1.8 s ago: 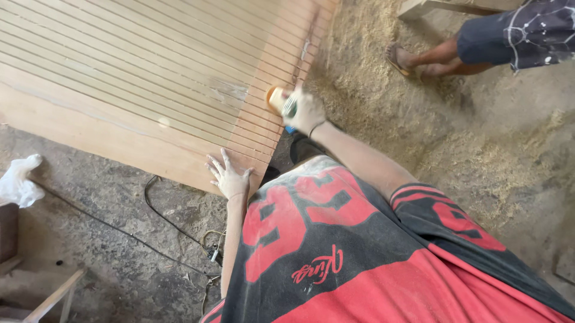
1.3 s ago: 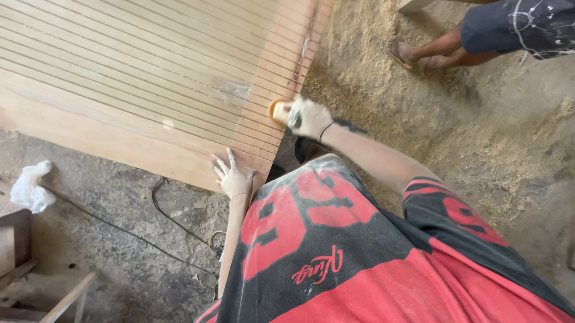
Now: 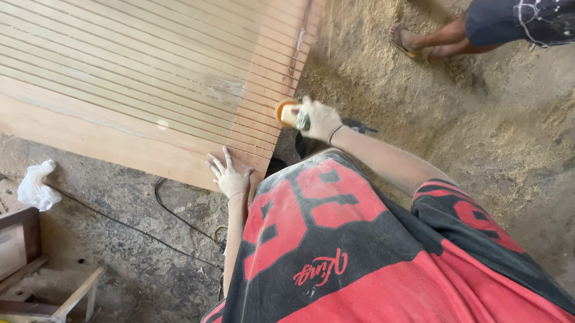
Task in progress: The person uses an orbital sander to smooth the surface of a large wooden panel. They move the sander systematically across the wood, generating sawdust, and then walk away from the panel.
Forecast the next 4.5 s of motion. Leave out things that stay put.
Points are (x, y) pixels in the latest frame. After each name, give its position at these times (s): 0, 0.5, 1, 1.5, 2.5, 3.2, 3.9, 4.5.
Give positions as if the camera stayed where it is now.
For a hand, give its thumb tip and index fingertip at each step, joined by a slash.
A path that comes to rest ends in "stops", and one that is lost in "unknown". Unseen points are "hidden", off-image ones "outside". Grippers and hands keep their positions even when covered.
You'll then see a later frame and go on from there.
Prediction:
green corded sander with orange disc: (300, 119) (326, 52) (288, 118) (327, 51) (302, 84) (299, 73) (316, 67) (301, 67)
right hand: (301, 130)/(305, 101) (321, 70)/(335, 38) (290, 127)/(291, 96) (325, 69)/(336, 38) (303, 99)/(307, 65) (295, 88)/(307, 59) (313, 86)/(323, 54) (297, 84)/(311, 51)

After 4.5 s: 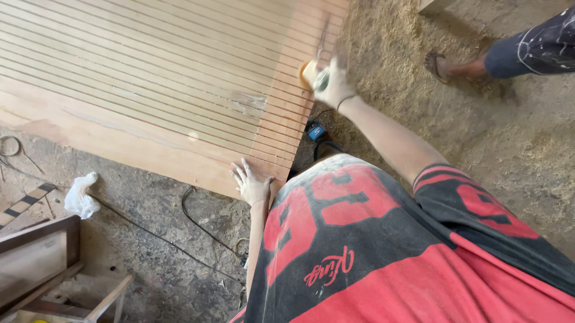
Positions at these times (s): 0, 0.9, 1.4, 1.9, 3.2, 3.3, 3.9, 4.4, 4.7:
green corded sander with orange disc: (320, 80) (323, 70) (279, 138) (294, 104) (284, 105) (287, 98) (276, 122) (274, 139) (283, 126)
right hand: (315, 96)/(329, 65) (320, 88)/(330, 57) (281, 146)/(276, 125) (296, 119)/(296, 90) (285, 118)/(286, 89) (288, 112)/(289, 81) (276, 131)/(280, 106) (280, 148)/(272, 123) (282, 141)/(284, 111)

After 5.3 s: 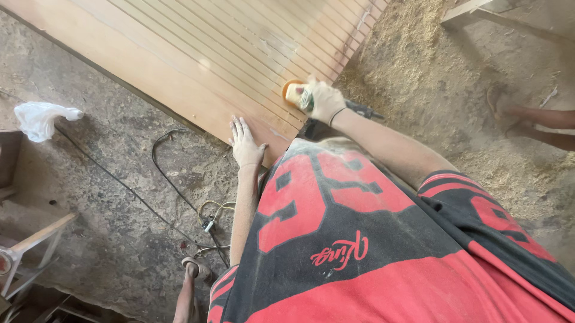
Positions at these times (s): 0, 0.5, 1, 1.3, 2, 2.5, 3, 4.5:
green corded sander with orange disc: (305, 99) (292, 113) (309, 91) (283, 108) (338, 20) (290, 93) (348, 30) outside
left hand: (268, 146)/(239, 117) (268, 146)/(239, 117) (267, 144)/(238, 118) (263, 127)/(232, 109) (279, 132)/(247, 105) (250, 101)/(228, 88) (251, 99)/(235, 83) (316, 74)/(312, 48)
right hand: (304, 110)/(310, 82) (296, 121)/(298, 89) (303, 105)/(312, 76) (287, 114)/(289, 87) (328, 37)/(350, 6) (291, 102)/(291, 76) (341, 49)/(357, 17) (387, 15)/outside

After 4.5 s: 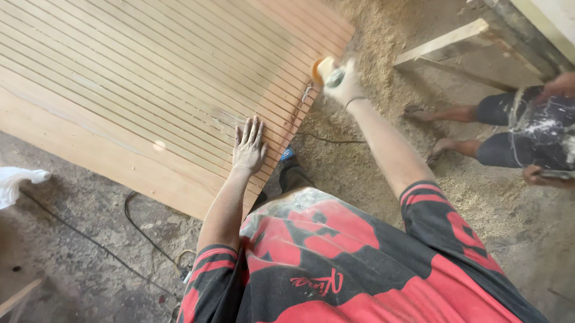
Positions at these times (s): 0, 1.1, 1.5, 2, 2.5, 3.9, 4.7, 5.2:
green corded sander with orange disc: (334, 77) (311, 77) (344, 32) (263, 110) (290, 73) (287, 61) (237, 136) (264, 83)
left hand: (267, 144)/(261, 122) (204, 135)/(187, 117) (204, 133)/(189, 117) (204, 134)/(188, 116) (204, 136)/(188, 118) (206, 136)/(185, 118) (193, 137)/(166, 123) (199, 134)/(173, 122)
right hand: (325, 91)/(344, 66) (305, 93)/(320, 66) (329, 46)/(351, 26) (260, 119)/(260, 97) (285, 90)/(293, 63) (280, 76)/(294, 48) (235, 145)/(241, 119) (259, 97)/(268, 71)

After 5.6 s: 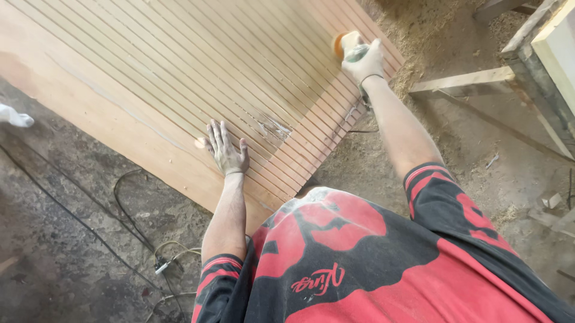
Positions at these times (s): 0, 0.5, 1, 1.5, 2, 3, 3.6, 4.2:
green corded sander with orange disc: (356, 53) (339, 117) (399, 73) (342, 62) (391, 60) (249, 166) (293, 119) (268, 143)
left hand: (245, 137)/(221, 121) (243, 138)/(221, 124) (236, 137)/(221, 122) (236, 137)/(221, 123) (236, 137)/(220, 123) (137, 168)/(119, 172) (142, 160)/(130, 164) (143, 162)/(134, 166)
right hand: (345, 66)/(365, 50) (335, 126)/(349, 106) (385, 77)/(410, 66) (333, 71)/(355, 51) (375, 67)/(402, 54) (248, 175)/(253, 153) (277, 126)/(302, 110) (259, 153)/(273, 132)

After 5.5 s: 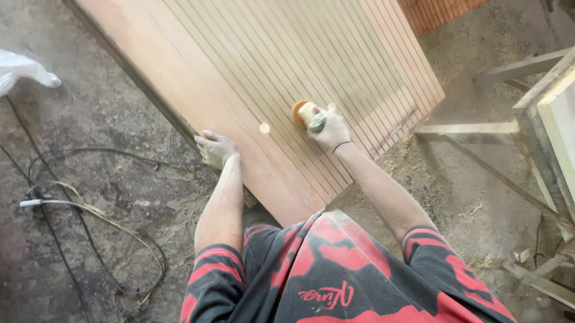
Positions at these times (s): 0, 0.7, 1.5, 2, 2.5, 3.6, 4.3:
green corded sander with orange disc: (316, 122) (368, 78) (326, 87) (355, 59) (277, 109) (272, 82) (356, 28)
right hand: (307, 131)/(325, 112) (354, 77)/(373, 70) (319, 82)/(332, 75) (343, 58)/(357, 49) (271, 118)/(281, 95) (270, 75)/(277, 67) (379, 7)/(361, 10)

